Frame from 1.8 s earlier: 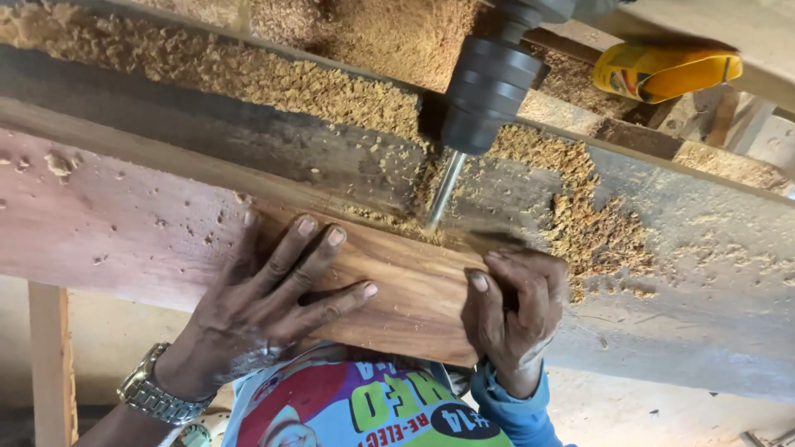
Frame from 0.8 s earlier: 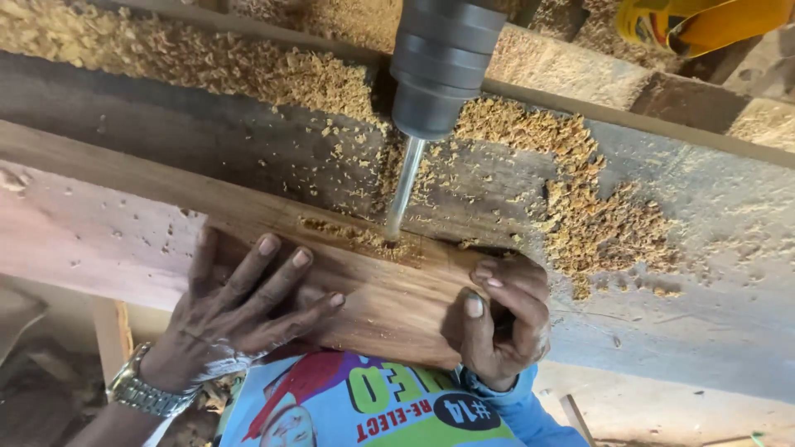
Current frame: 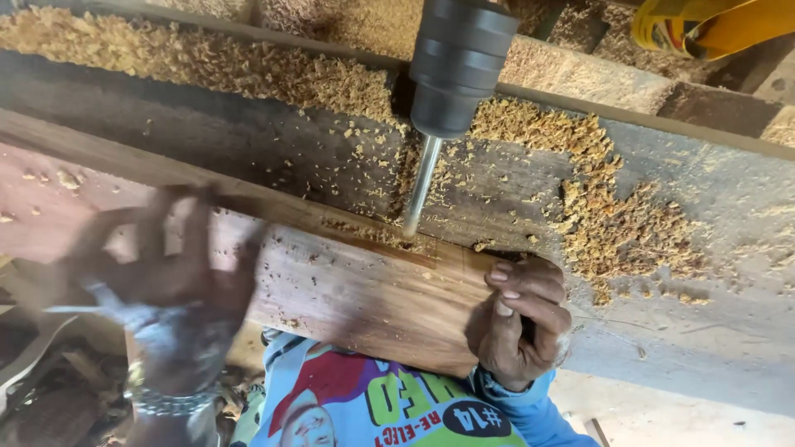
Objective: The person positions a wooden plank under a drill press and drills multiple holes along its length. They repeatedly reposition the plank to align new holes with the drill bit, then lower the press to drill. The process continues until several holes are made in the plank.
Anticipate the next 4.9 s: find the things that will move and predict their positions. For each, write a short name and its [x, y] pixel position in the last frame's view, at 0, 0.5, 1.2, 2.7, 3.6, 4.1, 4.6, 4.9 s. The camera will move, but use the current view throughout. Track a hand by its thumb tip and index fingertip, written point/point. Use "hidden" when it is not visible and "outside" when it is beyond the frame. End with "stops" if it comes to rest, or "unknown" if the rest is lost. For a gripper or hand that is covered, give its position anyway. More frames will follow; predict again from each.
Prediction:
reddish-brown wooden plank: [267, 261] [248, 226] [263, 237] [274, 243] [270, 235] [271, 240] [278, 244] [276, 246]
left hand: [276, 238]/[219, 206] [246, 274]/[221, 236] [236, 281]/[223, 245] [235, 286]/[219, 249] [235, 278]/[218, 246] [238, 286]/[222, 252] [241, 289]/[226, 251] [229, 292]/[218, 254]
right hand: [507, 297]/[516, 300] [490, 285]/[496, 280] [465, 270]/[467, 269] [462, 264]/[468, 264] [473, 286]/[511, 255] [484, 320]/[480, 277] [477, 272]/[478, 267] [477, 268]/[478, 262]

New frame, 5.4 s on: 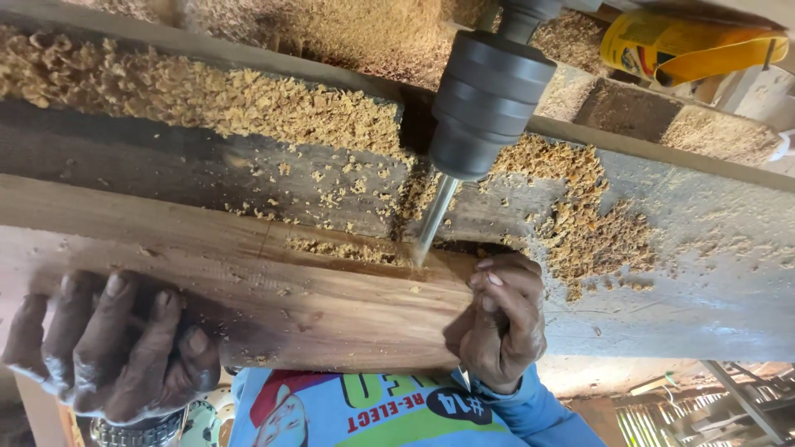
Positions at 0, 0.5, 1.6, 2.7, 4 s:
reddish-brown wooden plank: [248, 286] [245, 295] [242, 311] [233, 291] [238, 288]
left hand: [190, 330]/[169, 292] [196, 332]/[181, 298] [187, 350]/[196, 318] [175, 331]/[182, 303] [165, 324]/[171, 291]
right hand: [484, 292]/[488, 281] [490, 285]/[503, 276] [509, 374]/[490, 331] [512, 367]/[495, 325] [520, 363]/[498, 315]

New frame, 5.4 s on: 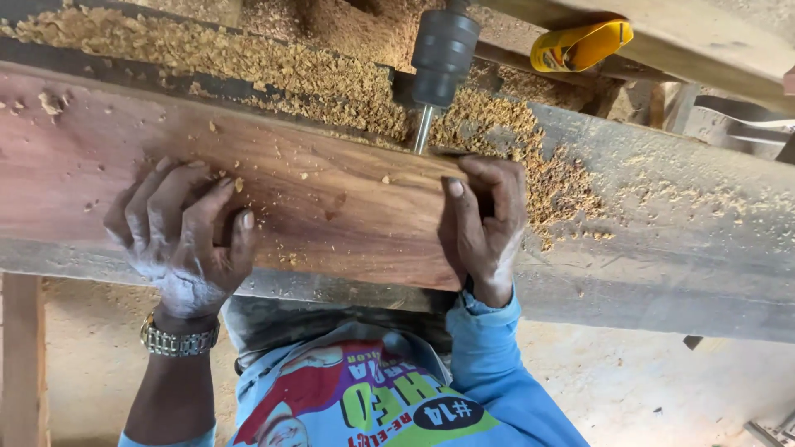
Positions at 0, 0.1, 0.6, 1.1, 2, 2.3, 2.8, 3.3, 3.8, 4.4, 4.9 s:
reddish-brown wooden plank: [267, 192] [273, 195] [281, 202] [274, 181] [279, 162] [279, 160] [279, 156] [279, 149] [260, 155] [253, 160] [261, 146]
left hand: [242, 204]/[229, 190] [246, 209]/[235, 195] [243, 213]/[242, 203] [223, 211]/[225, 194] [215, 198]/[215, 186] [215, 198]/[216, 184] [211, 195]/[213, 178] [214, 189]/[216, 171] [218, 178]/[220, 172] [228, 193]/[221, 184] [213, 174]/[218, 171]
right hand: [456, 180]/[465, 168] [455, 189]/[465, 178] [463, 271]/[490, 233] [474, 270]/[492, 221] [481, 232]/[472, 213] [483, 225]/[472, 207] [489, 218]/[478, 205] [487, 211]/[477, 200] [481, 194]/[505, 165] [445, 155]/[457, 137] [455, 126]/[466, 109]

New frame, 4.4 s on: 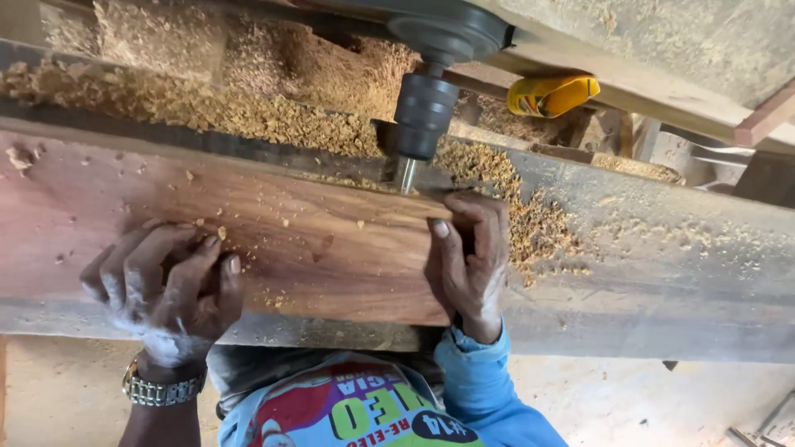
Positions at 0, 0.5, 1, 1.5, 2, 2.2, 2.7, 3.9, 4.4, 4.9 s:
reddish-brown wooden plank: [255, 230] [263, 216] [261, 206] [272, 216] [262, 195] [260, 209] [269, 251] [243, 239] [275, 256] [273, 260]
left hand: [227, 259]/[220, 251] [214, 242]/[217, 238] [207, 245]/[211, 231] [217, 245]/[217, 235] [208, 237]/[211, 223] [212, 243]/[215, 235] [265, 273]/[228, 219] [308, 322]/[334, 281] [314, 336]/[339, 287] [310, 341]/[335, 289]
right hand: [440, 220]/[451, 203] [449, 193]/[458, 177] [470, 289]/[484, 239] [490, 298]/[471, 257] [488, 283]/[462, 245] [481, 261]/[490, 223] [427, 241]/[448, 222] [426, 284]/[441, 264] [433, 272]/[443, 262] [426, 263]/[442, 260]

